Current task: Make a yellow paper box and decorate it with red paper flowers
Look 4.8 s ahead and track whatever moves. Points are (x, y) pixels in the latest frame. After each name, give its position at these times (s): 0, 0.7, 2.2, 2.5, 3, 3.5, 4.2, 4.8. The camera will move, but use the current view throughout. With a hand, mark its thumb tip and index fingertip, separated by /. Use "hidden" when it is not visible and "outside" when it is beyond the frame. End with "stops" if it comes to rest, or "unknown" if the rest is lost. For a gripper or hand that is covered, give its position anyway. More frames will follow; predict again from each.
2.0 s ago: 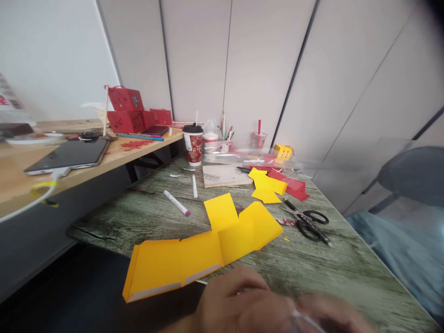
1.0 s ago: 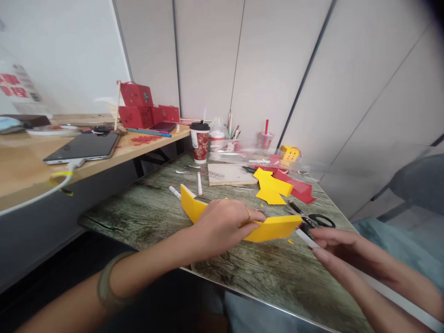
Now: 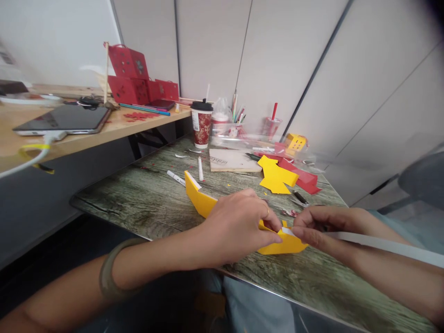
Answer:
yellow paper box template: (260, 233) (256, 232) (258, 226) (255, 227) (249, 226) (247, 224) (248, 225) (264, 221)
white double-sided tape roll: (378, 243) (375, 244) (391, 264) (393, 262) (405, 262) (408, 254) (410, 259) (414, 265)
left hand: (277, 234)/(280, 234) (272, 238)/(276, 235) (274, 231)/(277, 242) (274, 234)/(273, 244) (268, 234)/(268, 241) (267, 235)/(266, 240) (267, 233)/(265, 240) (278, 233)/(273, 216)
right hand: (291, 225)/(296, 242) (284, 233)/(292, 245) (295, 238)/(290, 247) (315, 244)/(304, 214) (325, 234)/(327, 238) (319, 229)/(320, 235) (315, 230)/(318, 238) (308, 238)/(318, 247)

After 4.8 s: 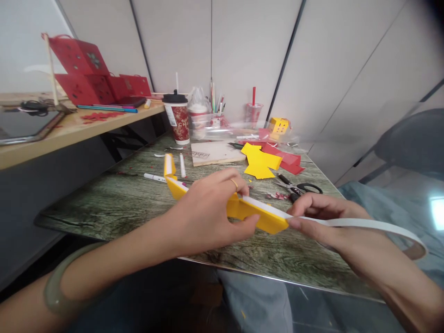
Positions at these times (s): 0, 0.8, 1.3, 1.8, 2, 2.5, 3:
yellow paper box template: (239, 207) (210, 195) (212, 195) (181, 172) (172, 179) (265, 213) (278, 180)
white double-sided tape roll: (378, 226) (383, 236) (373, 229) (402, 209) (380, 250) (390, 246) (426, 204)
left hand: (254, 217)/(249, 201) (283, 222)/(288, 221) (286, 231)/(284, 233) (270, 229)/(274, 229) (274, 222)/(286, 222) (255, 215)/(259, 194) (264, 225)/(277, 190)
right hand: (284, 217)/(295, 224) (292, 218)/(295, 222) (297, 226)/(299, 236) (342, 201)/(338, 187) (285, 228)/(288, 178) (295, 206)/(343, 158) (324, 157)/(341, 136)

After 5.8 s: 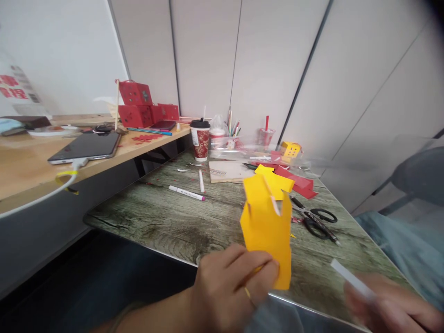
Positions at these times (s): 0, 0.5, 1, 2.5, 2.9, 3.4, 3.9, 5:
yellow paper box template: (267, 231) (283, 222) (268, 214) (263, 213) (264, 214) (271, 215) (277, 219) (272, 213)
white double-sided tape roll: hidden (324, 283) (312, 246) (304, 251) (304, 253) (311, 280) (331, 265) (330, 267)
left hand: (267, 272)/(276, 262) (246, 246)/(253, 246) (242, 243)/(248, 242) (233, 239)/(236, 263) (233, 234)/(240, 255) (235, 241)/(245, 253) (229, 241)/(234, 266) (228, 240)/(232, 268)

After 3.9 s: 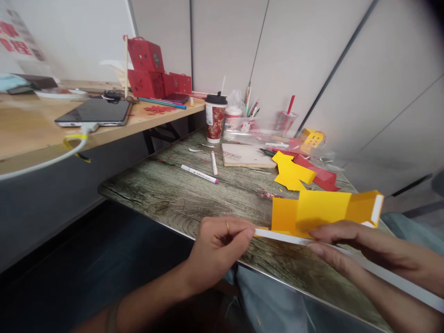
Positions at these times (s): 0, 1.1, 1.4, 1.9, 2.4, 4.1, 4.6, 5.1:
yellow paper box template: (312, 213) (303, 205) (304, 205) (298, 206) (290, 207) (285, 223) (303, 211) (301, 199)
white double-sided tape roll: (385, 275) (378, 274) (376, 277) (366, 279) (347, 270) (423, 232) (433, 257) hidden
left hand: (251, 229)/(255, 255) (248, 228)/(252, 256) (249, 230)/(255, 252) (248, 226)/(246, 229) (242, 222)/(228, 215) (279, 224)/(283, 230) (278, 208)/(291, 195) (295, 212)/(306, 191)
right hand: (311, 241)/(310, 234) (301, 230)/(301, 226) (303, 229)/(300, 226) (290, 231)/(288, 229) (280, 232)/(279, 227) (314, 202)/(304, 194) unknown

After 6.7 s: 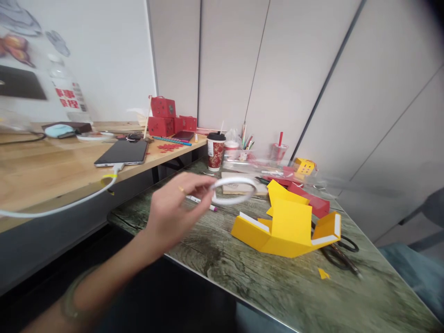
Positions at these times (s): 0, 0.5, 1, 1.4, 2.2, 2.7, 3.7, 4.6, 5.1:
yellow paper box template: (288, 233) (288, 233) (290, 233) (289, 253) (284, 298) (268, 304) (288, 253) (291, 247) (294, 241)
white double-sided tape roll: (232, 191) (194, 160) (174, 145) stops
left hand: (211, 192)/(215, 182) (182, 137)/(185, 138) (253, 236)/(258, 215) (247, 272)/(260, 271) (244, 290)/(262, 274) (267, 244)/(276, 255) (299, 253)/(293, 252) (295, 255)/(304, 255) (291, 259)/(289, 252)

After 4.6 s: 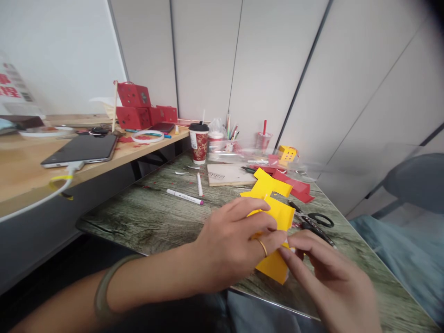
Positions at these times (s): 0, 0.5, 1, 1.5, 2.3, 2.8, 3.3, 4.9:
yellow paper box template: (275, 231) (277, 225) (275, 225) (271, 227) (268, 230) (268, 231) (268, 231) (269, 244)
small white tape backing strip: hidden hidden hidden hidden (266, 229) (221, 194) hidden (224, 196)
left hand: (277, 240)/(286, 238) (273, 244)/(272, 237) (272, 242)/(271, 238) (273, 241)/(273, 240) (262, 217)/(265, 225) (226, 184)/(218, 188) (269, 191)/(267, 186) (228, 253)/(253, 257)
right hand: (282, 251)/(280, 251) (277, 254)/(275, 254) (274, 251)/(270, 249) (275, 254)/(271, 252) (282, 259)/(279, 258) unknown

